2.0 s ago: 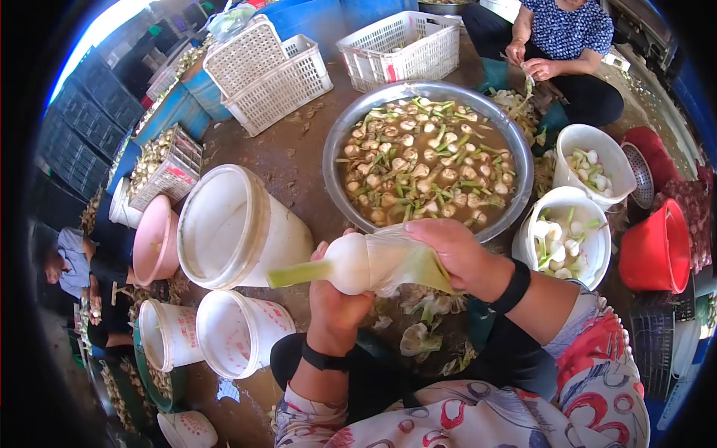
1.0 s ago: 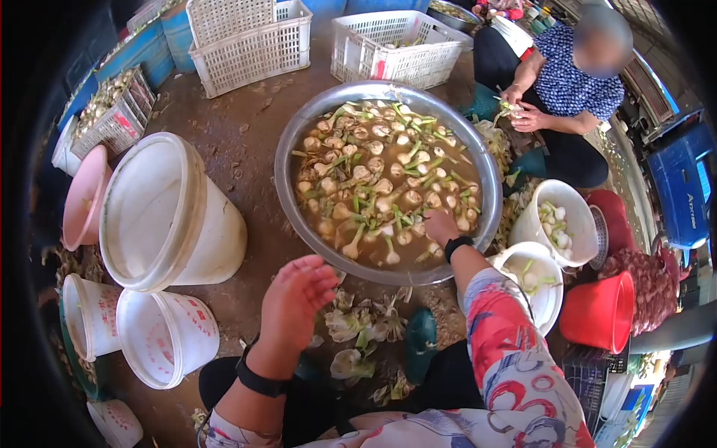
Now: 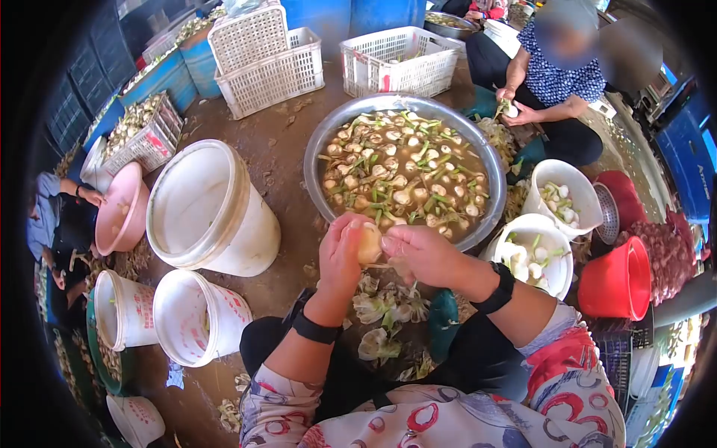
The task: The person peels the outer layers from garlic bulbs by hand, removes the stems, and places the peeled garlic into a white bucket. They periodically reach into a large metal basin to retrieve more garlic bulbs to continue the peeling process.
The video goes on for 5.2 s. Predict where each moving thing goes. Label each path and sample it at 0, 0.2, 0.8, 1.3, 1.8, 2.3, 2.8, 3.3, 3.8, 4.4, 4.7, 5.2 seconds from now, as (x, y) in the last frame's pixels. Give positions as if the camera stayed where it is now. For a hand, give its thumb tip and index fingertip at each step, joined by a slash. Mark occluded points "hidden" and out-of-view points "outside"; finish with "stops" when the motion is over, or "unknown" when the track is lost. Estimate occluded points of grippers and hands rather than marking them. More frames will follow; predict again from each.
garlic bulb with green stem: (367, 243) (371, 261) (345, 239) (375, 264) (373, 260) (379, 257) (381, 262) (389, 245) (376, 240) (370, 249) (382, 261) (531, 211)
left hand: (356, 223)/(368, 223) (365, 240)/(373, 241) (323, 216)/(351, 219) (364, 236)/(389, 250) (356, 240)/(383, 248) (394, 268)/(386, 237) (395, 265)/(389, 252) (381, 245)/(393, 233) (365, 235)/(373, 219) (358, 231)/(373, 229) (361, 239)/(365, 241) (364, 232)/(373, 245)
right hand: (385, 238)/(387, 254) (387, 260)/(390, 276) (394, 250)/(397, 249) (401, 269)/(403, 272) (397, 264)/(400, 268) (401, 244)/(407, 250) (401, 271)/(407, 268) (412, 232)/(407, 243) (408, 242)/(408, 242) (384, 265)/(389, 253) (408, 277)/(417, 270) (535, 222)/(539, 226)

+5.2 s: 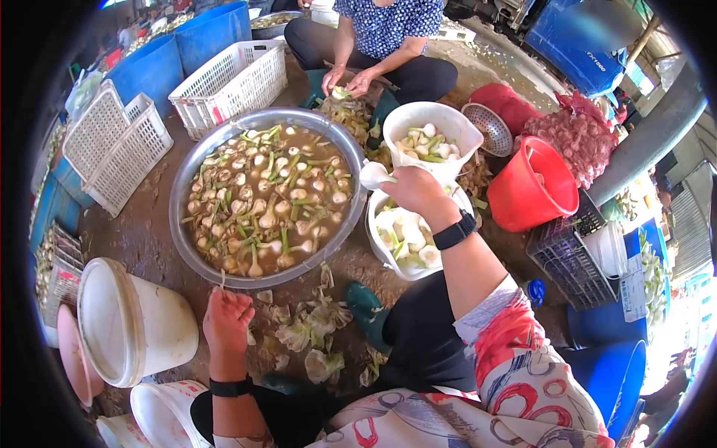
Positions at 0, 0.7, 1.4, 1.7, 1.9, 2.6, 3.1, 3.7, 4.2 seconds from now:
garlic bulb with green stem: hidden hidden hidden (223, 247) (214, 263) (222, 299) (194, 303) (220, 306) (229, 265)
left hand: (214, 289)/(228, 296) (258, 300)/(265, 298) (253, 285)/(258, 281) (214, 263)/(237, 256) (203, 271)/(233, 261) (230, 308)/(216, 287) (167, 307)/(190, 287) (222, 309)/(216, 280) (206, 295)/(212, 279)
right hand: (383, 186)/(394, 186) (351, 183)/(353, 184) (295, 244)/(295, 241) (239, 243)/(238, 237) (239, 261)/(214, 243) (244, 301)/(258, 297) (261, 274)/(276, 271) (239, 283)/(242, 281) (241, 254)/(249, 253)

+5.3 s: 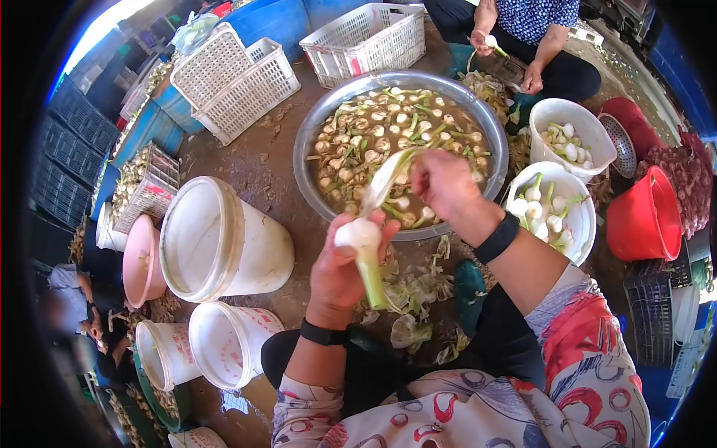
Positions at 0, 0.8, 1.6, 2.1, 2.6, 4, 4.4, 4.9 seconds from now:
garlic bulb with green stem: (360, 239) (345, 226) (354, 234) hidden hidden hidden hidden hidden
garlic bulb with green stem: hidden hidden hidden hidden hidden (357, 249) (360, 238) (314, 257)
left hand: (346, 250)/(352, 216) (346, 227)/(342, 208) (331, 226)/(341, 215) (379, 258)/(371, 240) (401, 256)/(394, 243) (355, 264)/(343, 246) (328, 250)/(333, 235) (303, 255)/(320, 246)
right hand: (428, 147)/(420, 156) (369, 244)/(382, 250) (357, 242)/(372, 268) (541, 177)/(548, 172) (448, 185)/(450, 186) (375, 257)/(379, 251) (386, 223)/(392, 225) (363, 258)/(369, 261)

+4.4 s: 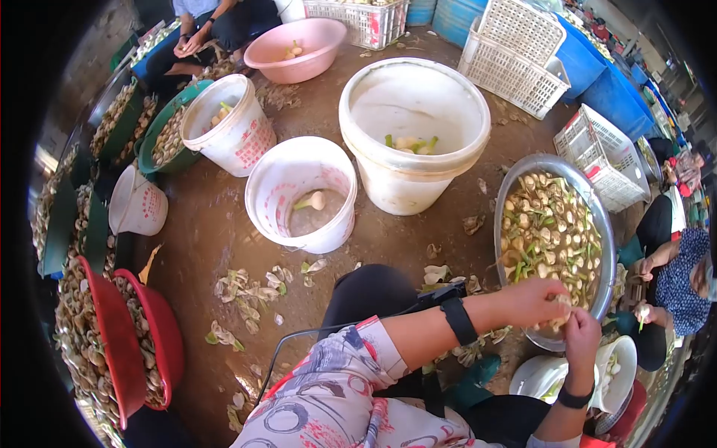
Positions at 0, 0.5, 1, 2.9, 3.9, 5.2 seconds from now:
garlic bulb with green stem: (559, 310) (551, 296) (566, 316) (645, 357) hidden hidden
left hand: (562, 304)/(565, 296) (568, 297)/(563, 296) (572, 318)/(578, 305) (544, 301)/(545, 306) (547, 294)/(545, 297) (559, 269)/(569, 298)
right hand: (568, 316)/(564, 320) (560, 328)/(552, 329) (573, 327)/(572, 323) (636, 354)/(631, 353) (545, 286)/(542, 283) (551, 332)/(549, 328)

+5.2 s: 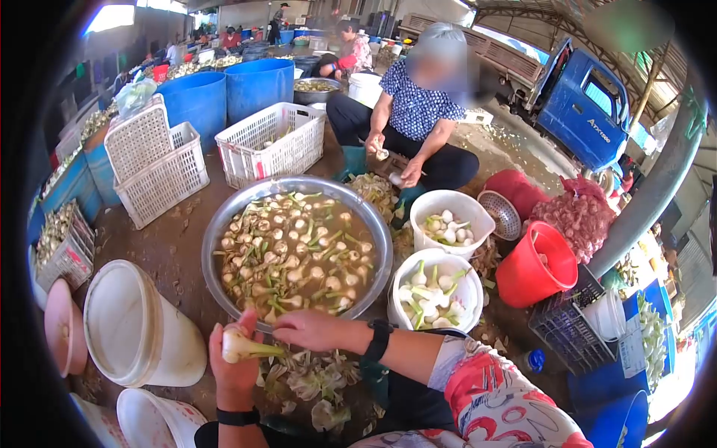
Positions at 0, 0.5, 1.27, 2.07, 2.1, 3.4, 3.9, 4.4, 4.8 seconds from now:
garlic bulb with green stem: (237, 345) (263, 330) (271, 339) (271, 350) (271, 351) (280, 348) (278, 332) (247, 337) (265, 318)
left hand: (217, 326)/(241, 330) (283, 344)/(264, 316) (283, 342)/(265, 329) (278, 349)/(279, 338) (274, 349)/(277, 338) (275, 345)/(272, 340) (260, 340)/(259, 334) (202, 332)/(204, 322) (245, 340)/(250, 331)
right hand: (295, 339)/(296, 336) (288, 334)/(291, 336) (284, 331)/(292, 333) (281, 348)/(289, 361) (281, 348)/(288, 362) (287, 340)/(290, 334) (295, 292)/(293, 301) (316, 296)/(314, 289) (275, 304)/(266, 293)

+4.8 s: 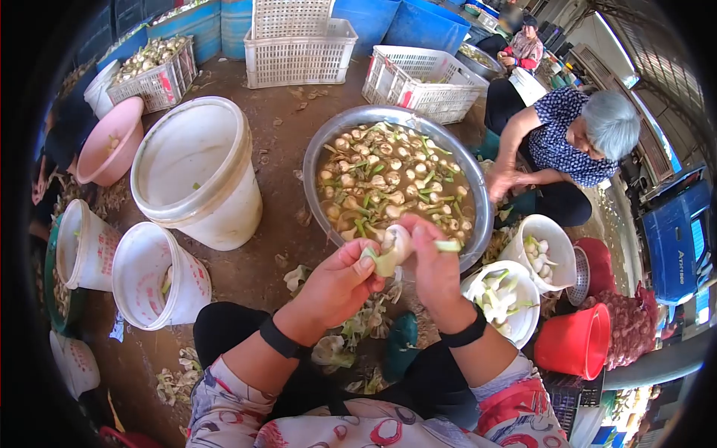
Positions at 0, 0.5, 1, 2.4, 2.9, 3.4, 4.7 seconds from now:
garlic bulb with green stem: (397, 243) (440, 250) (413, 274) hidden hidden hidden hidden
garlic bulb with green stem: hidden hidden hidden (381, 222) (364, 248) (363, 254) (356, 246)
left hand: (366, 255)/(374, 247) (387, 285)/(391, 262) (402, 287)/(403, 287) (392, 222)/(376, 198) (362, 228)/(361, 223) (373, 250)/(362, 235) (333, 214)/(341, 213)
right hand: (413, 235)/(405, 218) (455, 216)/(440, 213) (450, 233)/(422, 250) (390, 199)/(377, 215) (387, 265)/(393, 279) (381, 271)/(386, 277) (384, 262)/(386, 270)

